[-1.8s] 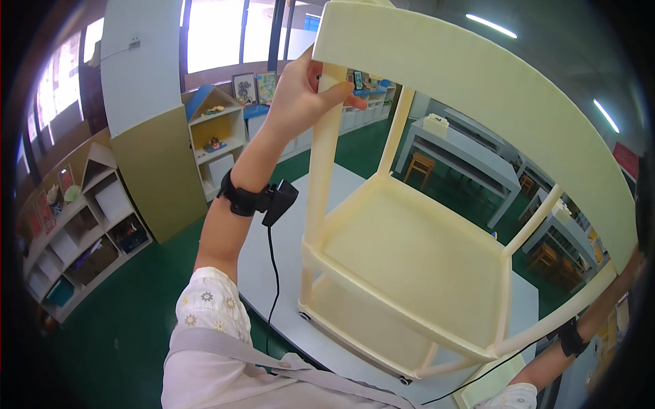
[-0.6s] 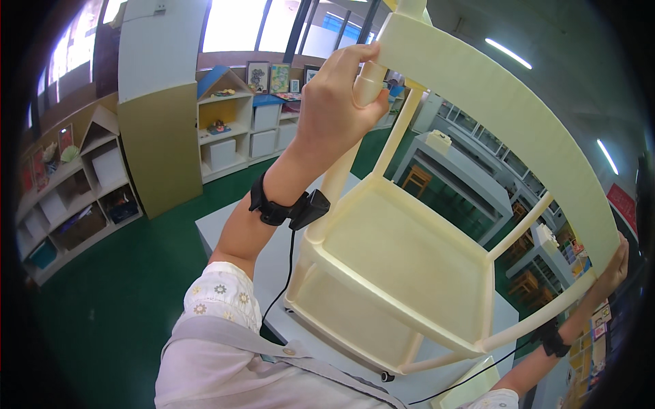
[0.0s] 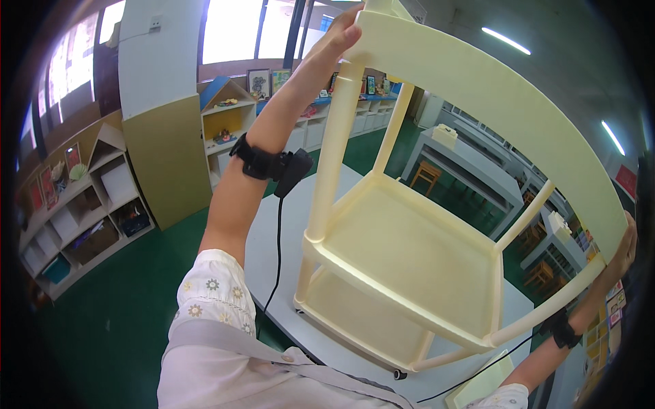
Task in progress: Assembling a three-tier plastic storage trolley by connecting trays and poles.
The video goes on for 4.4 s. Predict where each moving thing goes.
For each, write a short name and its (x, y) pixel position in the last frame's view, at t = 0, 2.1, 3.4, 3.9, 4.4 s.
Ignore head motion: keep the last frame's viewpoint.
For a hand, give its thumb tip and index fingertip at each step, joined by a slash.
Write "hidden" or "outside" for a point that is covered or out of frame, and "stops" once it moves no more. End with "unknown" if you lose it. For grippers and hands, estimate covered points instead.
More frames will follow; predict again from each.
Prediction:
cream plastic trolley: (420, 230) (445, 205) (497, 282) (401, 212) (400, 193)
left hand: (364, 36)/(362, 18) (317, 36)/(342, 35) (354, 305)/(349, 272) (255, 159)/(282, 151) (296, 78)/(304, 73)
right hand: (627, 225)/(620, 213) (624, 232)/(627, 215) (622, 164)/(624, 127) (505, 180)/(468, 187) (469, 255)/(445, 233)

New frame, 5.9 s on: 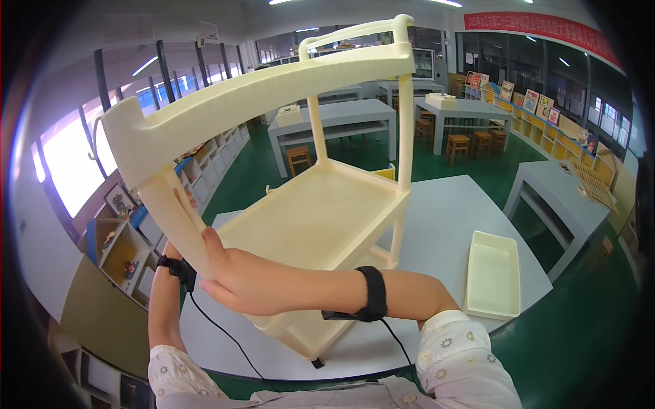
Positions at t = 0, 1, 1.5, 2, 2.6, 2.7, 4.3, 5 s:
cream plastic trolley: (302, 210) (289, 216) (330, 219) (354, 223) (354, 235) (353, 234) hidden (377, 255)
cream plastic drawer bin: (493, 274) (493, 274) (493, 274) (493, 274) (493, 274) (493, 274) (493, 274) (526, 298)
left hand: (176, 186)/(183, 178) (150, 104)/(158, 92) (129, 125)/(138, 107) (169, 100)/(175, 75) (438, 73)/(403, 66) (439, 76)/(404, 72) unknown
right hand: (203, 284)/(207, 235) (157, 185)/(165, 186) (467, 93)/(468, 86) (441, 108)/(428, 115) (435, 116)/(420, 115) (434, 116)/(419, 116) (486, 316)/(488, 301) (554, 281)/(557, 286)

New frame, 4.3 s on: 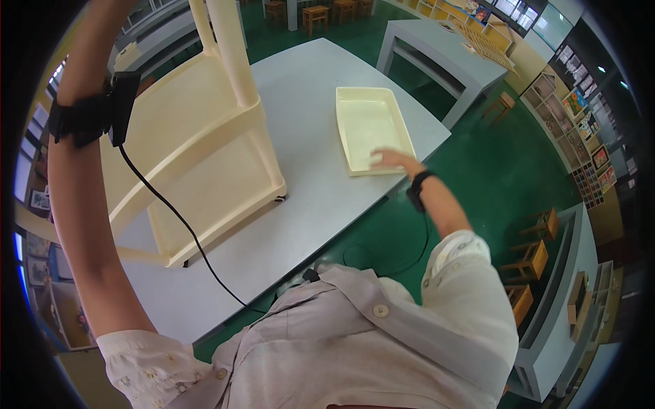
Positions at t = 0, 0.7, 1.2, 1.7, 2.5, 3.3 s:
cream plastic trolley: hidden (174, 135) (174, 135) (174, 135) (132, 169) (115, 155)
cream plastic drawer bin: (372, 129) (407, 136) (400, 166) (150, 146) (100, 110) (117, 59)
right hand: (376, 167)/(374, 151) (441, 116)/(448, 122) (581, 152)/(555, 138) outside outside outside

